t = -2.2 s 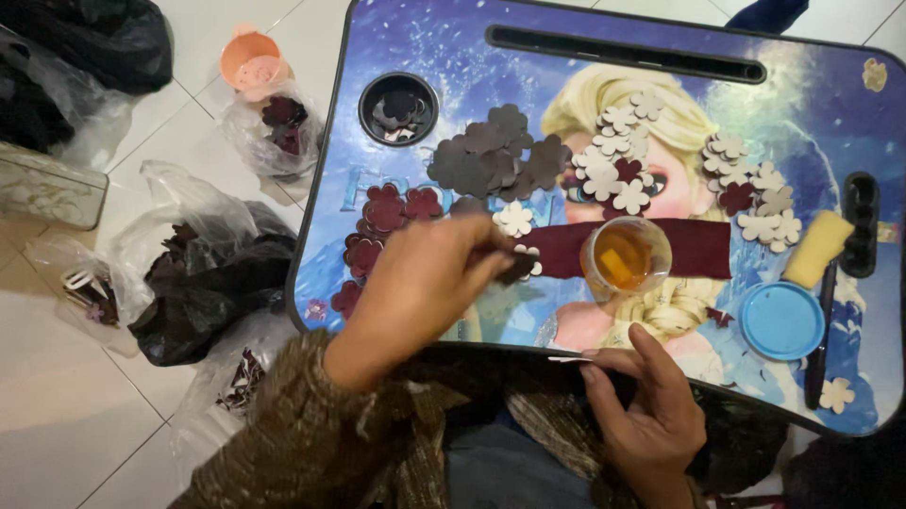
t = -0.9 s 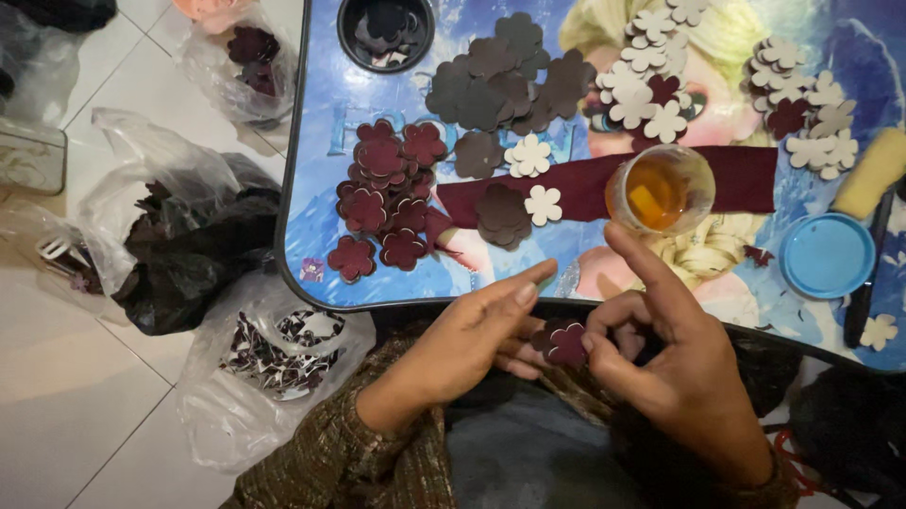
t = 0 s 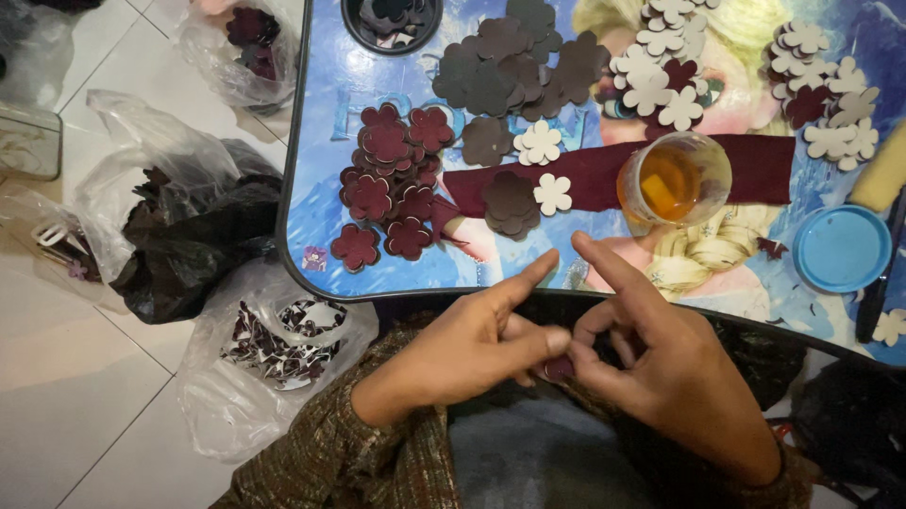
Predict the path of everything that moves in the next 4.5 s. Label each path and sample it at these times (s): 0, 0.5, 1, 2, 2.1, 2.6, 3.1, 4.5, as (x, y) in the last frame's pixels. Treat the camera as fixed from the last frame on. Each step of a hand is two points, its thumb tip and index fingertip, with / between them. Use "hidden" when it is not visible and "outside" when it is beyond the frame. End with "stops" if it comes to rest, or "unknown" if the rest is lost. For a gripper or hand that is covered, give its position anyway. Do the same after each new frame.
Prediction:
small maroon and white flower cutout: (559, 368) (565, 337) (573, 327) (573, 324) (573, 321) (570, 321) (570, 324) hidden
dark brown flower cutout: (564, 341) (564, 335) (572, 325) (572, 323) (572, 319) (569, 319) (568, 322) hidden
left hand: (553, 342)/(551, 260) (554, 349)/(545, 235) (564, 335)/(521, 222) (552, 325)/(520, 232) (560, 340)/(521, 234) (558, 335)/(524, 232) (561, 330)/(525, 228) (505, 175)/(503, 117)
right hand: (577, 359)/(587, 233) (580, 352)/(628, 243) (598, 331)/(640, 241) (596, 321)/(644, 235) (597, 323)/(645, 236) (594, 323)/(640, 238) (599, 325)/(642, 240) (673, 235)/(717, 194)

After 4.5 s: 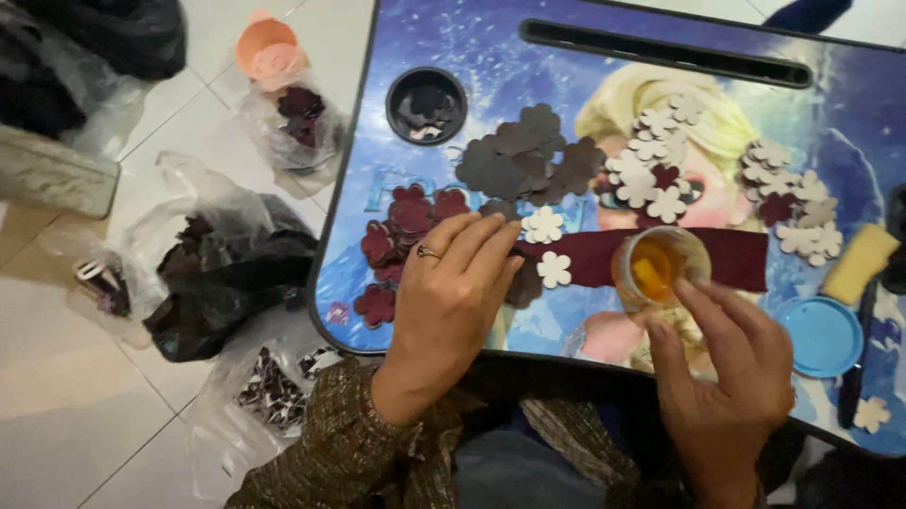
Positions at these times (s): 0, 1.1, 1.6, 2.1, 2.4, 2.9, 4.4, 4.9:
small maroon and white flower cutout: (553, 269) (585, 284) (574, 306) (594, 331) (592, 345) (585, 349) (591, 367) (602, 385)
dark brown flower cutout: (524, 283) (524, 283) (524, 283) (524, 283) (524, 283) (524, 283) (528, 284) (577, 368)
left hand: (514, 262)/(515, 220) (589, 292)/(585, 274) (578, 312)/(568, 265) (585, 332)/(577, 272) (587, 340)/(578, 276) (577, 341)/(566, 274) (519, 309)/(515, 298) (560, 361)/(576, 320)
right hand: (652, 319)/(685, 290) (673, 317)/(722, 278) (643, 348)/(696, 309) (651, 391)/(650, 356) (628, 378)/(616, 346) (622, 379)/(604, 348) (607, 379)/(656, 343) (636, 400)/(683, 331)

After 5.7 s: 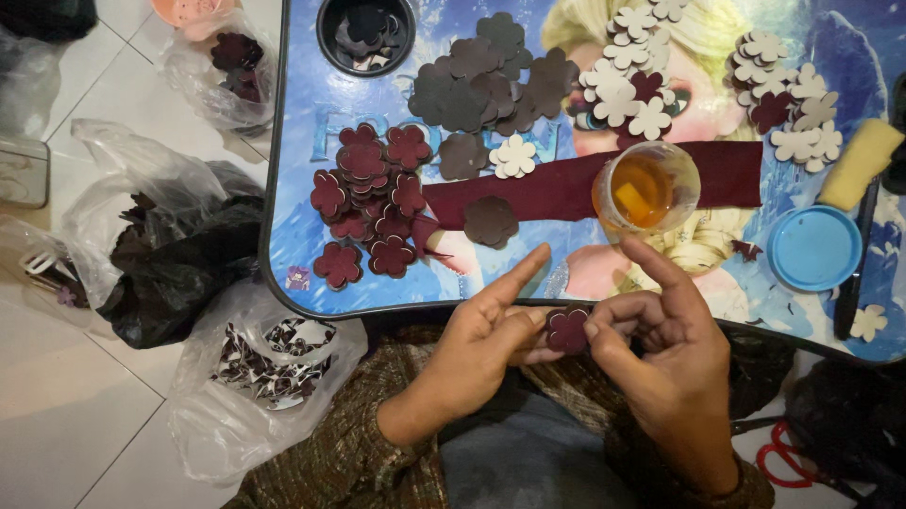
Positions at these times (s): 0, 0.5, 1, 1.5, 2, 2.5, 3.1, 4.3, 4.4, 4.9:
small maroon and white flower cutout: (568, 331) (563, 323) (561, 329) (549, 314) (424, 193) hidden hidden (418, 234) stops
dark brown flower cutout: (565, 329) (560, 321) (559, 328) (546, 314) (423, 197) hidden hidden (418, 235) stops
dark brown flower cutout: (490, 221) (490, 221) (490, 221) (490, 221) (490, 221) (490, 221) (507, 221) (578, 282) (576, 285) (517, 260)
left hand: (536, 316)/(540, 252) (548, 321)/(521, 237) (549, 326)/(521, 241) (531, 317)/(502, 224) (424, 208)/(372, 110) (463, 219)/(436, 144) (506, 212)/(506, 183) (569, 289)/(580, 237) (558, 292)/(561, 224) (528, 206)/(541, 159)
right hand: (593, 329)/(631, 243) (599, 324)/(644, 245) (580, 331)/(619, 252) (585, 341)/(642, 251) (616, 317)/(679, 241) (667, 254)/(710, 212) (625, 223)/(664, 176) (661, 346)/(661, 304) (677, 346)/(679, 308) (681, 327)/(685, 296)

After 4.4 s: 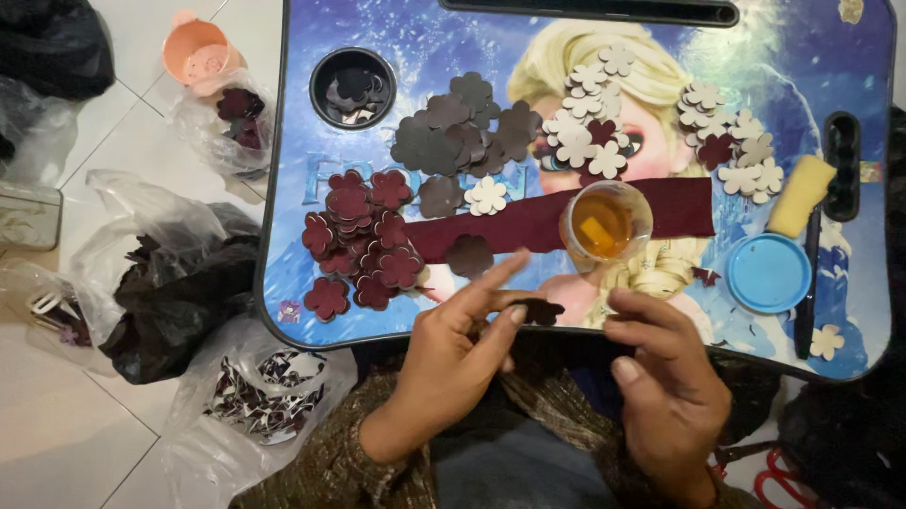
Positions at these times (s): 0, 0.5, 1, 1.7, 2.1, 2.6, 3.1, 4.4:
dark brown flower cutout: (535, 311) (480, 290) (480, 290) (480, 290) (480, 290) (480, 290) (480, 290) (494, 319)
small maroon and white flower cutout: (486, 195) (486, 195) (500, 236) (523, 298) (535, 347) (530, 344) (534, 348) (563, 357)
left hand: (514, 318)/(516, 258) (484, 242)/(489, 204) (479, 205)/(479, 173) (510, 310)/(506, 278) (502, 350)/(515, 295) (498, 343)/(503, 279) (499, 345)/(500, 277) (485, 334)/(469, 325)
right hand: (621, 363)/(618, 329) (624, 346)/(624, 318) (603, 353)/(605, 323) (600, 378)/(589, 348) (560, 383)/(542, 357) (549, 376)/(525, 347) (597, 371)/(597, 358) (573, 369)/(626, 295)

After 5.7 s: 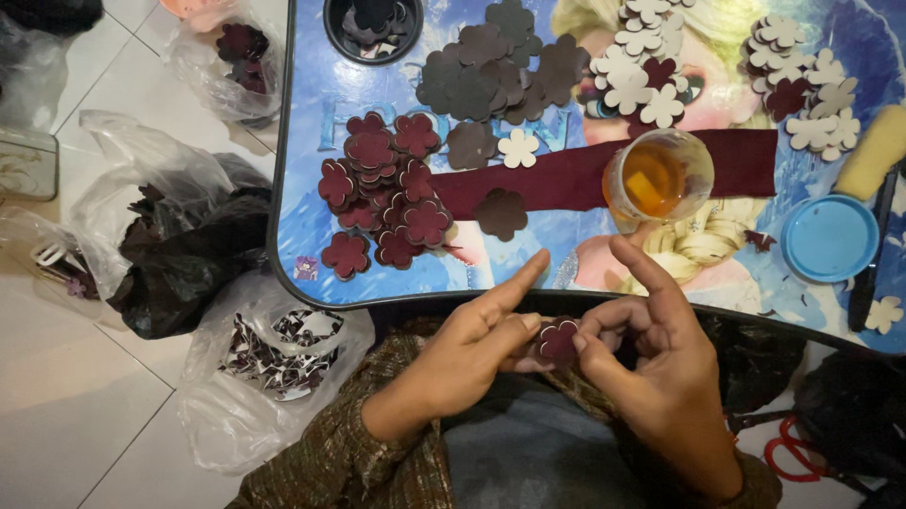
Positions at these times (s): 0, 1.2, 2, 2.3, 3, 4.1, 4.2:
dark brown flower cutout: (555, 341) (556, 324) (566, 329) (564, 327) (562, 327) stops
small maroon and white flower cutout: (559, 342) (557, 325) (567, 331) (566, 328) (563, 328) stops
left hand: (529, 321)/(544, 260) (548, 322)/(520, 235) (552, 338)/(515, 236) (551, 337)/(512, 233) (549, 339)/(508, 232) (545, 333)/(509, 236) (540, 323)/(516, 238)
right hand: (581, 348)/(619, 247) (570, 346)/(622, 242) (587, 336)/(624, 245) (584, 334)/(620, 246) (581, 332)/(617, 244) stops

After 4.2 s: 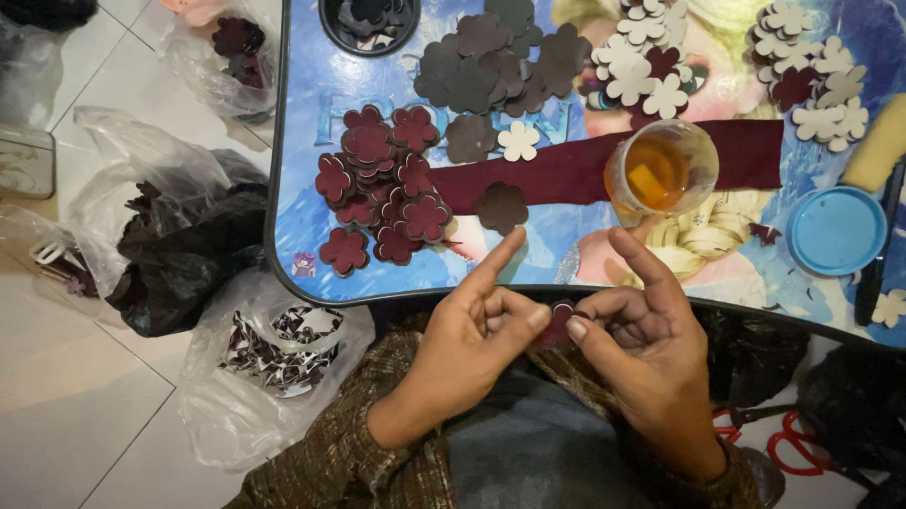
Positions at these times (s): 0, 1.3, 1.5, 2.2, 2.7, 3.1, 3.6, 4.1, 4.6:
small maroon and white flower cutout: (518, 140) (518, 140) (518, 140) (535, 206) (556, 252) (575, 274) (574, 282) (575, 291) (585, 299)
left hand: (542, 319)/(517, 233) (524, 130)/(515, 77) (524, 129)/(525, 94) (532, 204)/(526, 156) (552, 258)/(550, 209) (570, 278)/(568, 211) (563, 286)/(558, 211) (563, 288)/(552, 208) (512, 234)/(502, 202)
right hand: (578, 324)/(615, 236) (633, 202)/(687, 143) (632, 202)/(685, 142) (659, 234)/(730, 169) (631, 272)/(689, 224) (633, 329)/(621, 298) (616, 323)/(597, 291) (674, 329)/(694, 287) (617, 321)/(683, 257)

